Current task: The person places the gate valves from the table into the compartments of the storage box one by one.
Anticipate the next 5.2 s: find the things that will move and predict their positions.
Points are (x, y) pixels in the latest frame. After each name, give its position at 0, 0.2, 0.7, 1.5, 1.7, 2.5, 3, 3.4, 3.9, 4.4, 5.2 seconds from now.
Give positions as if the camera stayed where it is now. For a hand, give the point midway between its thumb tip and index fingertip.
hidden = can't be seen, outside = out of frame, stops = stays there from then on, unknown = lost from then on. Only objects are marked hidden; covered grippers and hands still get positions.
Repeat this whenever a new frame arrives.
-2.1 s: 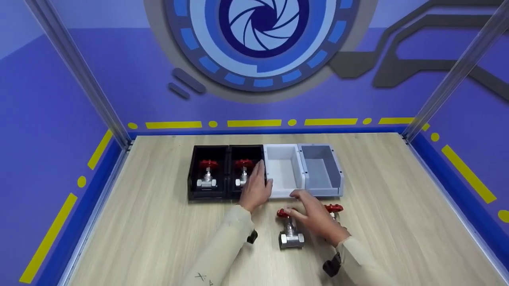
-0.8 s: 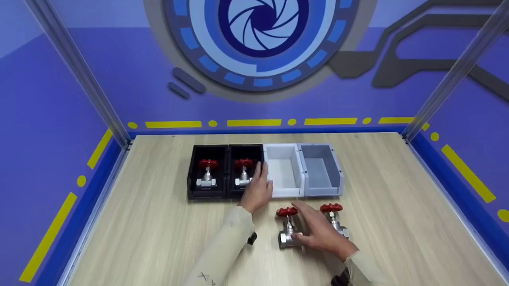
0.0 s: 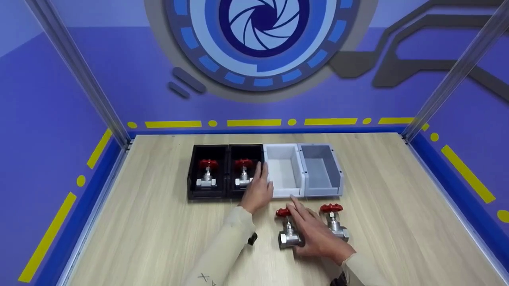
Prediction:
metal gate valve with red handwheel: (289, 230) (289, 230) (289, 230) (287, 230) (287, 230) (289, 228) (289, 225) (289, 222) (289, 218) (290, 213) (289, 207)
right hand: (294, 228) (292, 228) (290, 229) (289, 231) (290, 231) (291, 229) (290, 225) (291, 221) (292, 217) (291, 215) (292, 208)

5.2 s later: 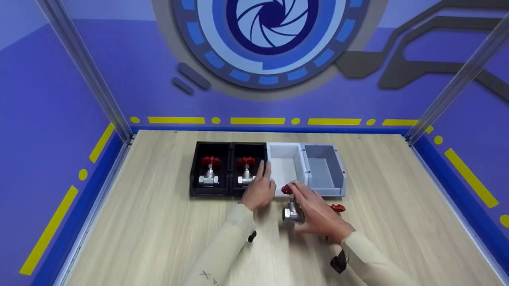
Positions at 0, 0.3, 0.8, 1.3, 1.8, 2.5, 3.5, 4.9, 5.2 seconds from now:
metal gate valve with red handwheel: (292, 207) (291, 204) (292, 197) (291, 190) (290, 187) (290, 183) (289, 179) (285, 173) (284, 172)
right hand: (294, 207) (293, 205) (293, 198) (293, 191) (292, 188) (291, 185) (289, 181) (284, 175) (284, 173)

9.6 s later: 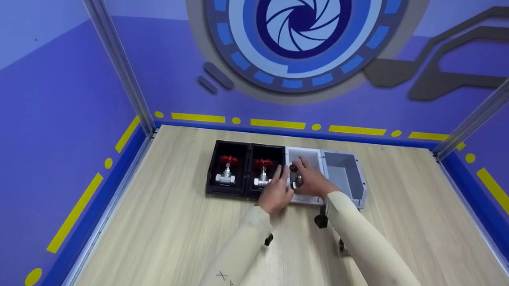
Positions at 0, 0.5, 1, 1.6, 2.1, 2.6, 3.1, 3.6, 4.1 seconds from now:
right hand: (295, 179) (303, 179) (308, 183) (316, 183) (317, 180) (324, 183) (328, 189) (335, 195) (343, 203)

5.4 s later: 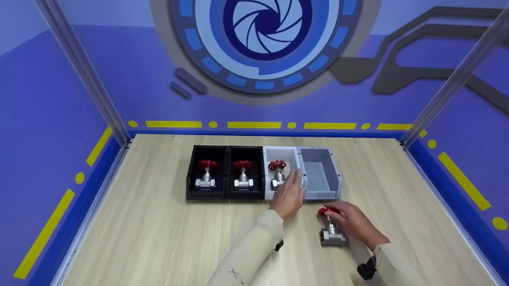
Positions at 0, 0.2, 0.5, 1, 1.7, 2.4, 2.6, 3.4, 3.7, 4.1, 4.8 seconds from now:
metal gate valve with red handwheel: (331, 228) (331, 228) (331, 228) (331, 228) (330, 228) (328, 221) (328, 220) (326, 208) (325, 201) (325, 194) (322, 184)
right hand: (326, 212) (325, 212) (325, 213) (324, 213) (325, 212) (324, 207) (324, 205) (322, 195) (323, 188) (323, 182) (321, 172)

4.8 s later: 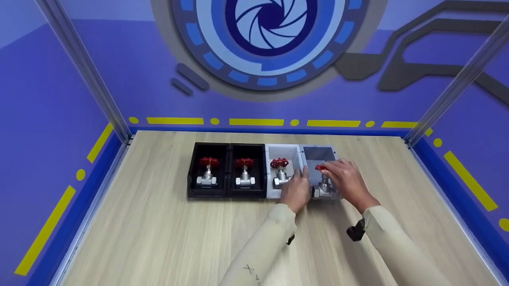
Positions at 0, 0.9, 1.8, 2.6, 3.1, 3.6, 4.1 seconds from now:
metal gate valve with red handwheel: (325, 184) (325, 175) (324, 175) (322, 176) (320, 176) stops

